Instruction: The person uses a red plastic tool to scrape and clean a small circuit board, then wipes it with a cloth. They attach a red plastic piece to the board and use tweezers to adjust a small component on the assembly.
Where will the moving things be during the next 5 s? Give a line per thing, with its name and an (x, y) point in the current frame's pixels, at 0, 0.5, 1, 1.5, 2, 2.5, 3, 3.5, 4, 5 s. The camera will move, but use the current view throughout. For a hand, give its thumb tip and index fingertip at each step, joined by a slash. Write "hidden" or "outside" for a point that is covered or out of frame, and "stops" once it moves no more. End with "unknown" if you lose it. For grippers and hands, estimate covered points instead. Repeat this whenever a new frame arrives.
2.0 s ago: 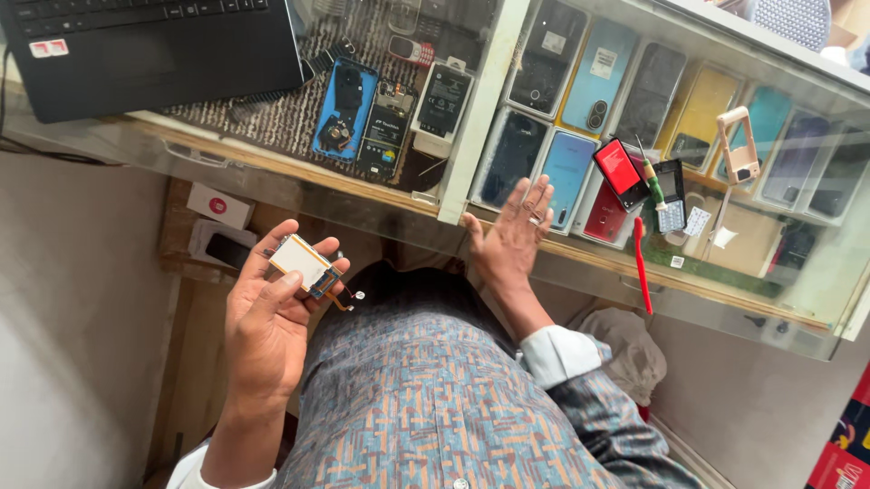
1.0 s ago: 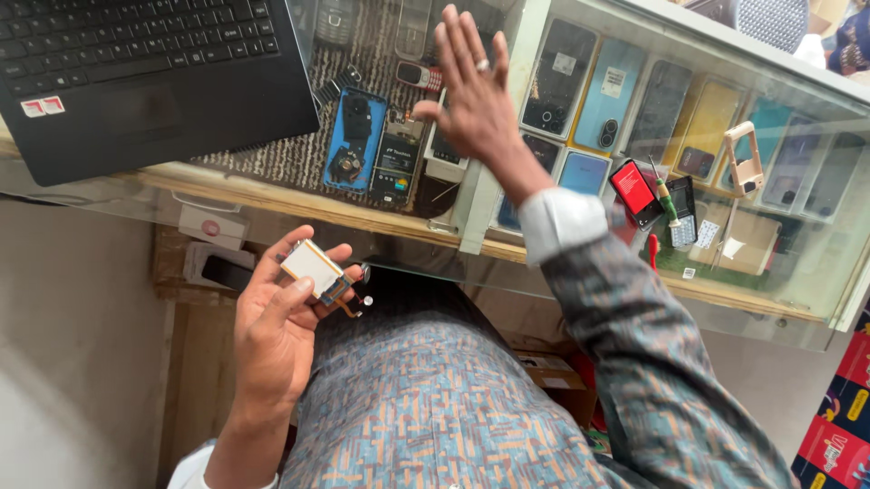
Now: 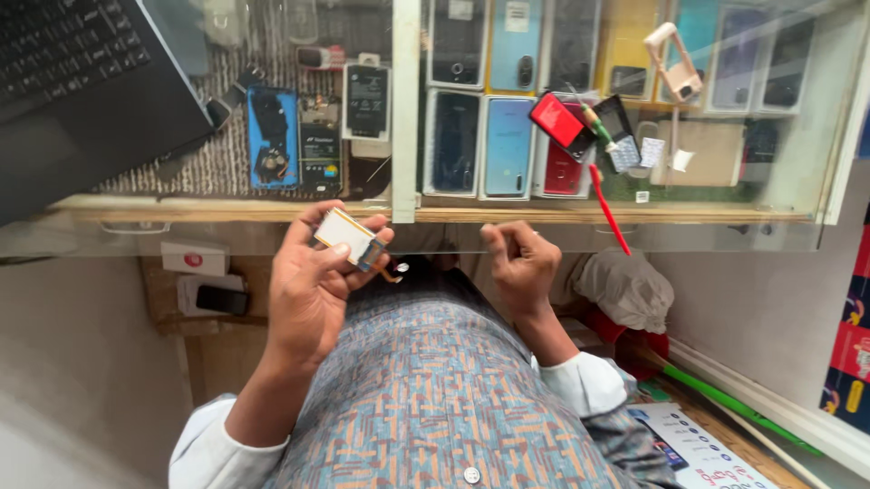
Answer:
small phone circuit board with white screen: (349, 239) (469, 254) (453, 167) (469, 182) stops
red plastic toothbrush: (608, 209) (608, 209) (608, 209) (608, 209) (632, 194) (574, 282) (543, 470) outside outside outside
left hand: (341, 247)/(341, 205) (428, 213)/(447, 223) (415, 140)/(431, 126) (402, 140)/(415, 116) (375, 170)/(401, 127) (506, 273)/(528, 258) (523, 407)/(513, 400) outside outside outside
right hand: (482, 229)/(489, 224) (522, 326)/(477, 310) (547, 307)/(519, 288) (597, 223)/(619, 203) (623, 215)/(628, 199) (562, 286)/(558, 283) (538, 468)/(573, 456) outside outside outside

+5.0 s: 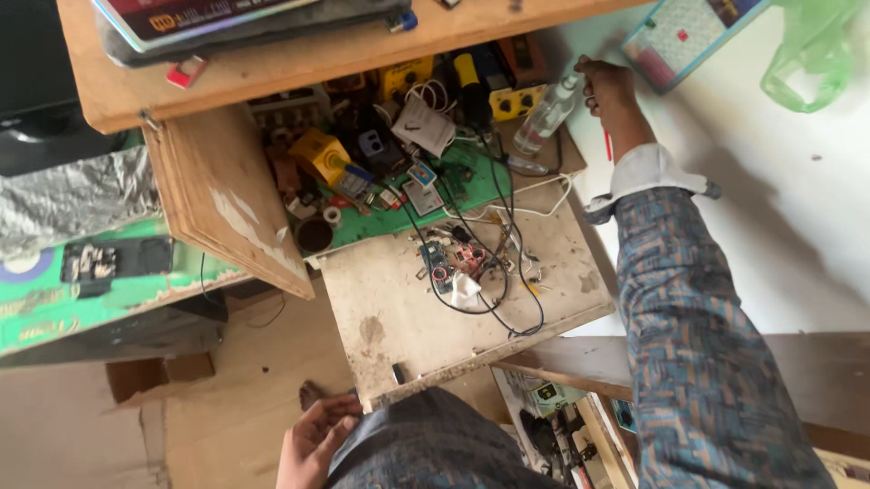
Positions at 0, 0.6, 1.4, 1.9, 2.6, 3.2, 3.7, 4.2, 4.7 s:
red plastic toothbrush: (608, 140) (593, 141) outside outside outside outside outside outside outside
left hand: (349, 420)/(350, 400) (348, 438)/(345, 417) outside outside outside outside outside outside outside
right hand: (573, 53)/(572, 67) (570, 58)/(567, 49) outside outside outside outside outside outside outside

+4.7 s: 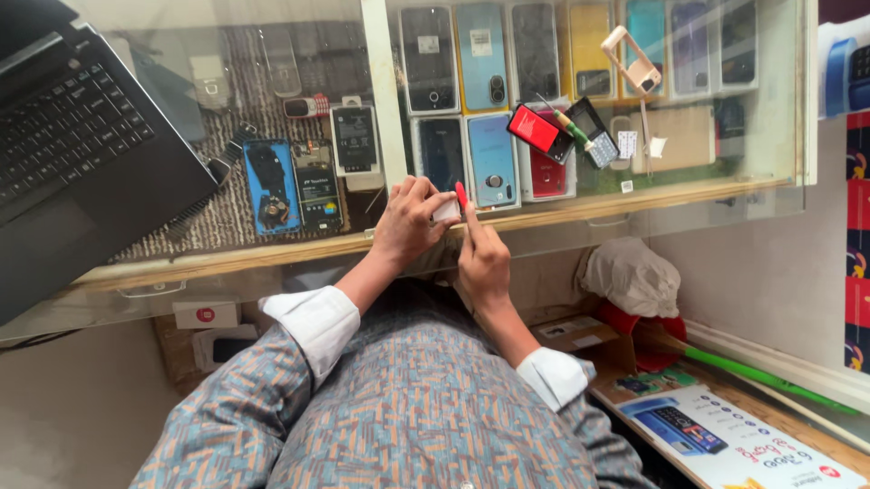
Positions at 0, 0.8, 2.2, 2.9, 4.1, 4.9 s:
red plastic toothbrush: (464, 201) (466, 205) (464, 214) (457, 212) (545, 197) (545, 197)
right hand: (468, 232)/(469, 203) (472, 238)/(473, 210) (471, 243)/(472, 216) (467, 236)/(464, 208) (536, 273)/(536, 267) (578, 255)/(563, 253)

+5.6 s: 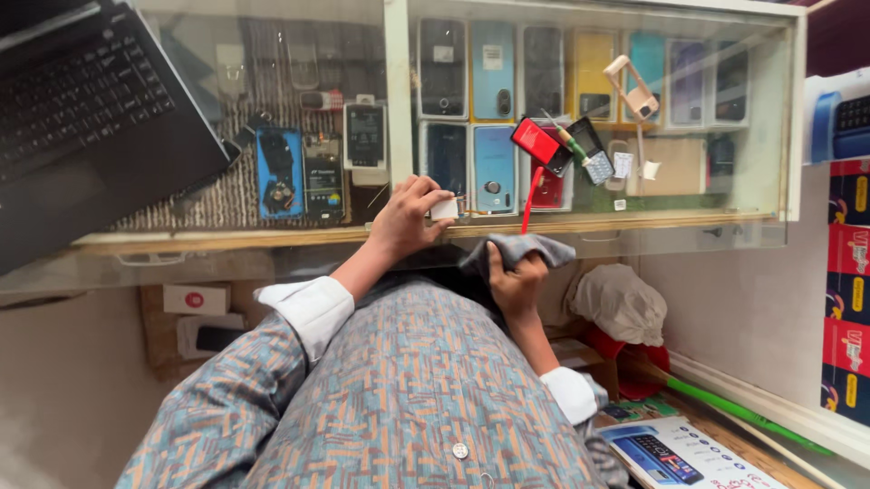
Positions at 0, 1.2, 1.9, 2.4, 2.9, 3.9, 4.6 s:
right hand: (492, 247)/(499, 243) (460, 228)/(461, 213) (461, 226)/(462, 211) (460, 225)/(460, 212) (469, 223)/(468, 208) stops

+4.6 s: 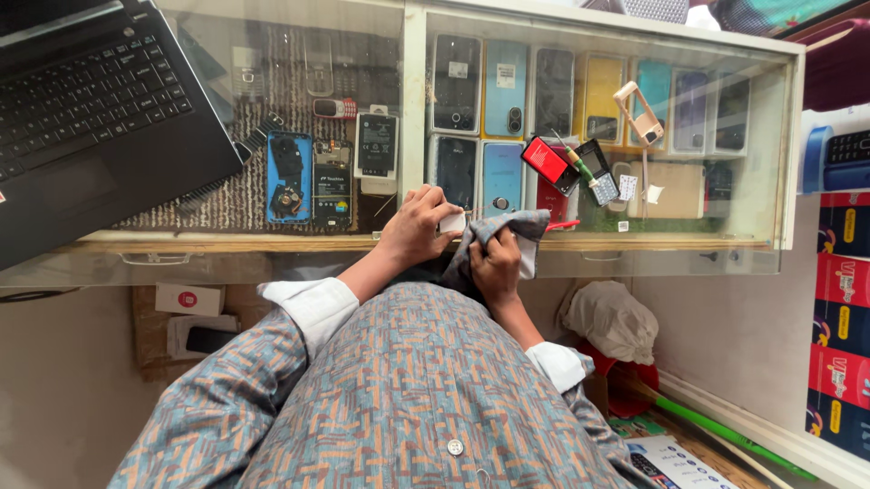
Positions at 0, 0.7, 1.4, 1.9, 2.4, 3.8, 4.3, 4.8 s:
small phone circuit board with white screen: (453, 221) (451, 221) (451, 220) (451, 220) (452, 217) (505, 295) (490, 288) (464, 277)
left hand: (457, 236)/(458, 212) (454, 235)/(458, 212) (455, 235)/(457, 212) (453, 233)/(455, 208) (454, 229)/(452, 209) (503, 283)/(513, 283) (481, 273)/(496, 281) (452, 266)/(477, 268)
right hand: (477, 239)/(477, 226) (472, 246)/(472, 233) (475, 248)/(472, 235) (553, 276)/(538, 261) (564, 348)/(573, 345) (526, 288)/(525, 283) (515, 275)/(507, 269) (535, 249)/(527, 237)

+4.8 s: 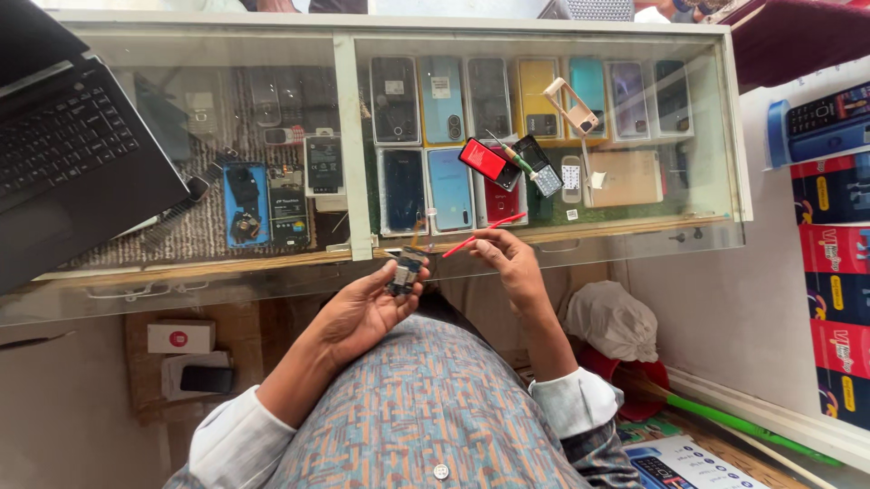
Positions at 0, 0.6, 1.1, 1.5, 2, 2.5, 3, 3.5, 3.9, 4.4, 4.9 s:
small phone circuit board with white screen: (405, 273) (372, 257) (359, 255) (372, 253) (369, 252) (373, 256) (370, 258) (363, 255) (367, 253) (362, 247) (359, 250)
flat red phone battery: (483, 159) (469, 151) (477, 159) (479, 158) (481, 156) (482, 162) (484, 165) (493, 154) (525, 183) (458, 201) (487, 198)
left hand: (390, 262)/(419, 264) (352, 252)/(384, 243) (341, 249)/(372, 240) (353, 247)/(382, 240) (353, 246)/(384, 239) (355, 249)/(387, 244) (353, 249)/(384, 244) (347, 247)/(378, 241) (349, 246)/(380, 242) (341, 242)/(375, 235) (338, 245)/(375, 236)
right hand: (481, 242)/(474, 232) (466, 140)/(505, 133) (470, 140)/(515, 133) (475, 141)/(523, 138) (482, 144)/(526, 144) (479, 142)/(527, 142) (479, 143)/(519, 140) (495, 131)/(531, 133) (539, 154)/(523, 165) (456, 204)/(470, 197) (494, 200)/(492, 190)

